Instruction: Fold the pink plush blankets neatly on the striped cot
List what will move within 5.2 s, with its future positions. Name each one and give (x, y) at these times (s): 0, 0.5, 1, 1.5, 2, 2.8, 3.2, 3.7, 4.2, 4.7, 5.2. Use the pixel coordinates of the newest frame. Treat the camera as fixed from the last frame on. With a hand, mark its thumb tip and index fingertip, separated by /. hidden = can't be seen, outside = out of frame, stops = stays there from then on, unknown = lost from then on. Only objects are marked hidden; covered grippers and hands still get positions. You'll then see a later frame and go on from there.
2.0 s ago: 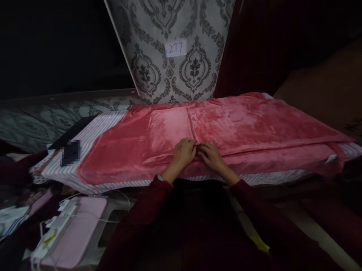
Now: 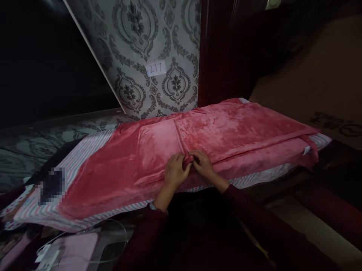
left hand: (187, 162)/(186, 161) (181, 159)/(184, 158) (182, 164)/(188, 160) (184, 170)/(191, 165) (187, 172)/(192, 167) (194, 172)/(193, 159) (181, 171)/(187, 162) (164, 169)/(158, 158) (151, 162)/(157, 156) (151, 144)/(150, 139) (155, 145)/(154, 139)
right hand: (192, 160)/(187, 157) (187, 152)/(183, 154) (175, 130)/(172, 128) (172, 122)/(173, 124) (171, 121)/(171, 122) (165, 136)/(166, 129) (166, 140)/(168, 132) (174, 156)/(174, 146) (170, 150)/(170, 140) (159, 144)/(159, 137) (160, 130)/(162, 125)

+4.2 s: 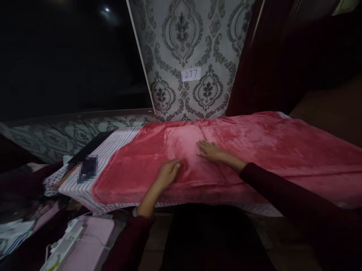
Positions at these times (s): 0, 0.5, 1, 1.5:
left hand: (178, 164)/(182, 159) (176, 146)/(174, 140) (179, 147)/(178, 140) (180, 146)/(179, 140)
right hand: (196, 155)/(195, 144) (184, 147)/(183, 140) (185, 133)/(187, 128) (192, 137)/(196, 132)

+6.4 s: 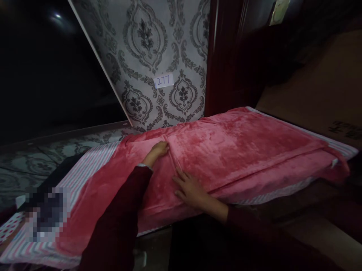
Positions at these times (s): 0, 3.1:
pink plush blanket: (212, 156) (197, 154)
right hand: (174, 191)/(171, 177) (233, 130)/(239, 133)

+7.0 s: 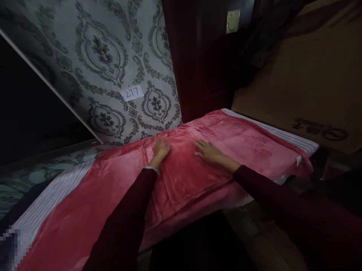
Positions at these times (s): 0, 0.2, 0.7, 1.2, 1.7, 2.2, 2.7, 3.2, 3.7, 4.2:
left hand: (173, 143)/(167, 135) (175, 143)/(168, 136) (177, 146)/(169, 142) (172, 145)/(164, 143) (173, 145)/(165, 142) (190, 166)/(184, 153) (190, 180)/(186, 165) (174, 203)/(177, 187) (173, 202)/(176, 185) (181, 208)/(178, 188)
right hand: (194, 152)/(193, 143) (186, 138)/(185, 131) (187, 141)/(188, 136) (187, 140)/(188, 135) (187, 140)/(189, 134) (190, 153)/(188, 145) (192, 164)/(188, 155) (186, 187)/(182, 176) (192, 194)/(186, 179) (203, 190)/(196, 177)

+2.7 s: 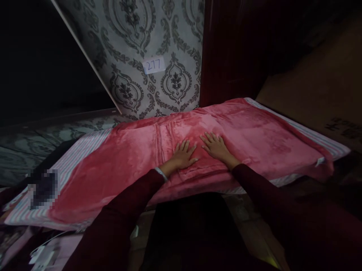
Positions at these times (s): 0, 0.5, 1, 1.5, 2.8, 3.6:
left hand: (198, 158)/(196, 145) (181, 174)/(185, 161) (180, 173)/(185, 160) (187, 178)/(187, 162) (183, 167)/(186, 169) (171, 130)/(170, 130)
right hand: (202, 145)/(199, 137) (194, 163)/(190, 153) (199, 170)/(194, 157) (210, 168)/(204, 157) (211, 161)/(200, 151) (191, 164)/(179, 154)

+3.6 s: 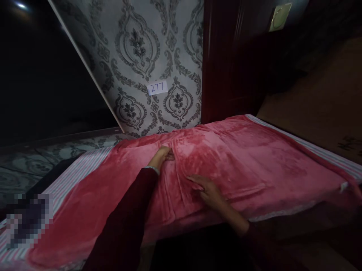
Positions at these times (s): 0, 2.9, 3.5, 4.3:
left hand: (176, 150)/(174, 150) (185, 147)/(180, 141) stops

